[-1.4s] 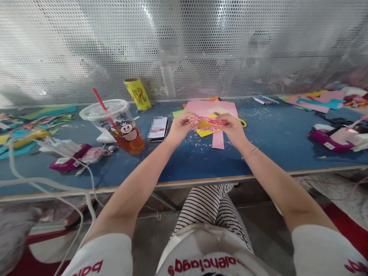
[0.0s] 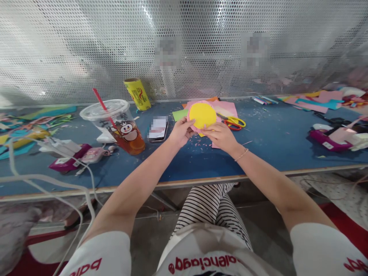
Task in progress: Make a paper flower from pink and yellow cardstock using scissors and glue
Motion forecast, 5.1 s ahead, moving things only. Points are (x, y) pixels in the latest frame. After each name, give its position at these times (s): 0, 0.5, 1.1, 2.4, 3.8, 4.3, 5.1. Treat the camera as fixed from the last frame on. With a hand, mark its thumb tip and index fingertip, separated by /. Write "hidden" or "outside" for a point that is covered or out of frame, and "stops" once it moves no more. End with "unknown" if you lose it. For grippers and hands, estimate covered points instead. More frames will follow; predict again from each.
pink and yellow paper flower: (203, 117) (193, 114) (204, 118) (206, 121) (205, 135) (203, 139) (206, 138)
left hand: (196, 120)/(194, 119) (188, 117)/(184, 116) (199, 123)/(195, 121) (196, 122)/(194, 119) (198, 126)/(195, 127) (202, 125)/(199, 127) (204, 126)/(201, 127)
right hand: (205, 136)/(199, 136) (240, 113)/(240, 103) (210, 128)/(213, 122) (219, 125)/(216, 128) (213, 129)/(217, 129) (211, 132)/(214, 132) (211, 128)/(219, 132)

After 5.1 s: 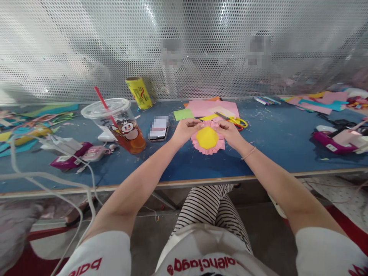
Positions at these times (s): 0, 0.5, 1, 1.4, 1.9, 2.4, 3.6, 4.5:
pink and yellow paper flower: (207, 138) (202, 127) (203, 123) (201, 121) (196, 114) (205, 118) (211, 124) (211, 125)
left hand: (205, 126)/(203, 127) (190, 115)/(190, 122) (195, 115)/(192, 118) (192, 116)/(186, 120) (193, 120)/(190, 119) (202, 125)/(198, 122) (204, 130)/(201, 130) (201, 128)/(200, 130)
right hand: (213, 128)/(220, 132) (209, 132)/(212, 131) (211, 131)/(215, 131) (213, 124)/(218, 129) (207, 116)/(212, 120) (217, 111)/(215, 120) (223, 113)/(223, 121) (225, 114)/(224, 123)

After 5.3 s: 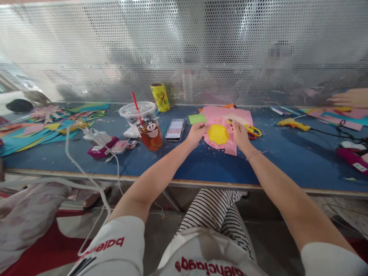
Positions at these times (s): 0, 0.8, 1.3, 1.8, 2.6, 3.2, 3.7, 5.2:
pink and yellow paper flower: (218, 134) (214, 152) (214, 155) (218, 134) (227, 147) stops
yellow hot glue gun: (292, 123) (292, 123) (283, 117) (305, 84) (276, 105) (274, 105) (275, 104) (271, 105)
left hand: (213, 126)/(208, 131) (219, 138)/(215, 141) (215, 143)/(216, 142) (218, 134)/(220, 137) (227, 155)/(229, 157) (225, 151)/(223, 155) (220, 139)/(219, 140) (228, 153)/(224, 156)

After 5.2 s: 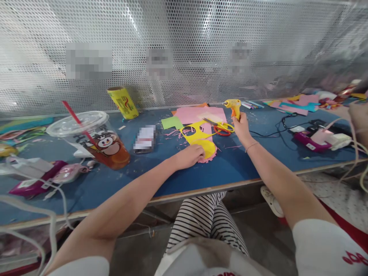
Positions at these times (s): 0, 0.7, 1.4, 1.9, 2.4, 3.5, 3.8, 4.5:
pink and yellow paper flower: (204, 151) (203, 149) (204, 149) (201, 138) (198, 150) (184, 157) stops
yellow hot glue gun: (233, 106) (234, 106) (241, 106) (240, 106) hidden (214, 127) (214, 128) (243, 123)
left hand: (205, 157)/(203, 160) (174, 136)/(179, 132) (194, 161)/(206, 150) (187, 132)/(190, 135) (190, 140)/(190, 142) (186, 143)/(194, 139) (194, 154)/(196, 153) (187, 151)/(187, 147)

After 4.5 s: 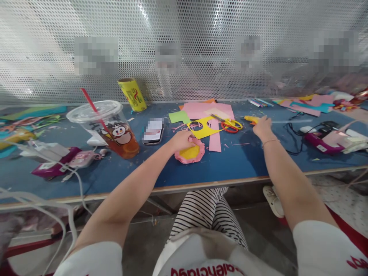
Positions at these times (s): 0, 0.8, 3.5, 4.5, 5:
pink and yellow paper flower: (189, 150) (192, 138) (191, 133) stops
red and yellow scissors: (227, 124) (230, 125) (214, 131) (215, 131) (217, 129)
left hand: (194, 145)/(194, 141) (192, 127)/(192, 126) stops
right hand: (253, 123)/(258, 116) (227, 130)/(228, 131) (209, 136)/(212, 130) (209, 138)/(223, 137) unknown

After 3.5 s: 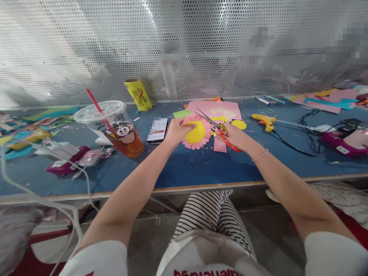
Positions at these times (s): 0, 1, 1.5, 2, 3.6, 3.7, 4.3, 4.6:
pink and yellow paper flower: (195, 132) (195, 133) (196, 134) (196, 133) (202, 142) (201, 140) (195, 136) (198, 141)
left hand: (196, 127)/(192, 126) (197, 128)/(193, 125) (198, 127)/(195, 124) (198, 127)/(195, 123) (205, 128)/(199, 128) (204, 127)/(198, 128) (197, 124)/(192, 121) (203, 130)/(193, 118)
right hand: (214, 136)/(218, 129) (214, 137)/(229, 136) unknown

